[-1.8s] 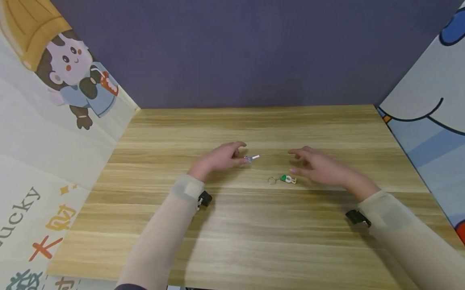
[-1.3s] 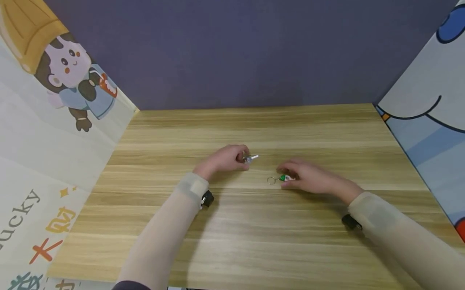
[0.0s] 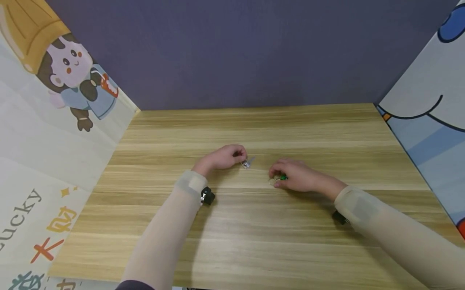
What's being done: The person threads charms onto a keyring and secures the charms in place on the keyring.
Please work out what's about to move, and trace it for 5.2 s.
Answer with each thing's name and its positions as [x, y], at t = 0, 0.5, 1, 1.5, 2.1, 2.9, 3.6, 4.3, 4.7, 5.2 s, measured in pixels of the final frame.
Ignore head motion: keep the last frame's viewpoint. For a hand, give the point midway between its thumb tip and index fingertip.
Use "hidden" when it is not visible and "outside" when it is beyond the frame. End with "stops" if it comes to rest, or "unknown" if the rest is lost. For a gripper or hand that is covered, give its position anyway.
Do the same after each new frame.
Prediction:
silver keys on a small ring: [248, 163] [247, 157] [253, 140] [252, 150] [257, 151] [264, 151] [270, 156] [270, 155] [270, 158] [272, 162]
green and white figure charm with keyring: [283, 177] [287, 178] [280, 158] [281, 156] [282, 161] [274, 158] [277, 145] [281, 143] hidden hidden
left hand: [248, 159] [248, 153] [251, 137] [252, 143] [253, 145] [263, 149] [269, 154] [267, 155] [267, 156] [270, 159]
right hand: [274, 183] [279, 176] [277, 149] [277, 146] [279, 146] [274, 148] [275, 149] [276, 145] [276, 150] [276, 157]

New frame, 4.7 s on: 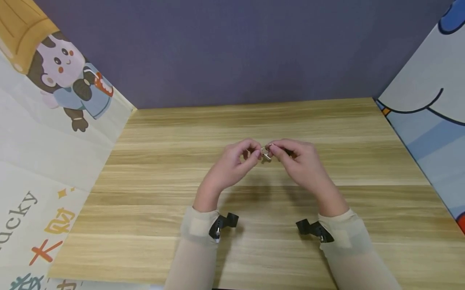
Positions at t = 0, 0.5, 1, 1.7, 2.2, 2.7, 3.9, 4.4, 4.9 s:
silver keys on a small ring: [266, 156] [267, 161] [269, 160] [266, 158] [267, 160] [264, 161] [256, 168] [265, 165] [262, 166]
left hand: [263, 154] [265, 158] [268, 155] [268, 152] [269, 151] [268, 150] [268, 161] stops

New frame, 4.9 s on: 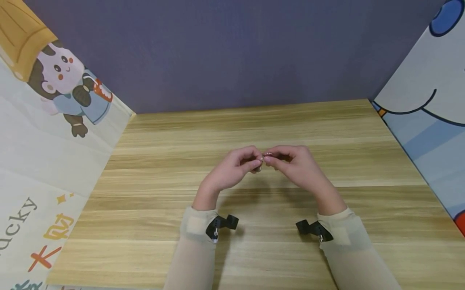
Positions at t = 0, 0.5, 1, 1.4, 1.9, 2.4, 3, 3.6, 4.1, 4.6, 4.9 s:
silver keys on a small ring: [259, 168] [260, 161] [259, 162] [259, 158] [260, 164] [258, 165] [261, 161] [262, 160] [261, 164] stops

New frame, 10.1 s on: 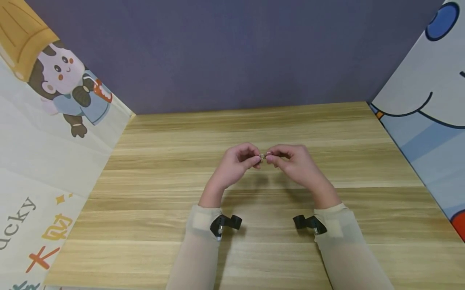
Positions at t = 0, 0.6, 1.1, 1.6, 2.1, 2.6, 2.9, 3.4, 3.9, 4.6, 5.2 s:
silver keys on a small ring: [259, 161] [260, 160] [252, 158] [244, 156] [243, 161] [275, 164] [263, 165] [255, 159] [243, 158] [246, 167] [248, 167]
green and white figure charm with keyring: hidden hidden [280, 166] [282, 158] [281, 155] [281, 153] [281, 151] [285, 152] [280, 158] [281, 168] [282, 171]
left hand: [263, 159] [263, 158] [258, 160] [252, 156] [253, 161] [264, 159] [273, 168] [263, 163] [252, 159] [254, 168] [256, 168]
right hand: [269, 158] [269, 158] [270, 168] [276, 159] [276, 155] [276, 155] [275, 152] [280, 152] [278, 159] [281, 170] [283, 173]

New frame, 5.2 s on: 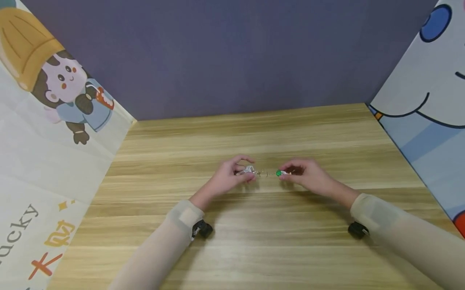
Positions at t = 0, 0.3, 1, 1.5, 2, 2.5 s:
silver keys on a small ring: [248, 170] [245, 169] [244, 175] [261, 177] [263, 178] [252, 179]
left hand: [256, 170] [254, 171] [253, 177] [250, 181] [258, 181] [247, 181]

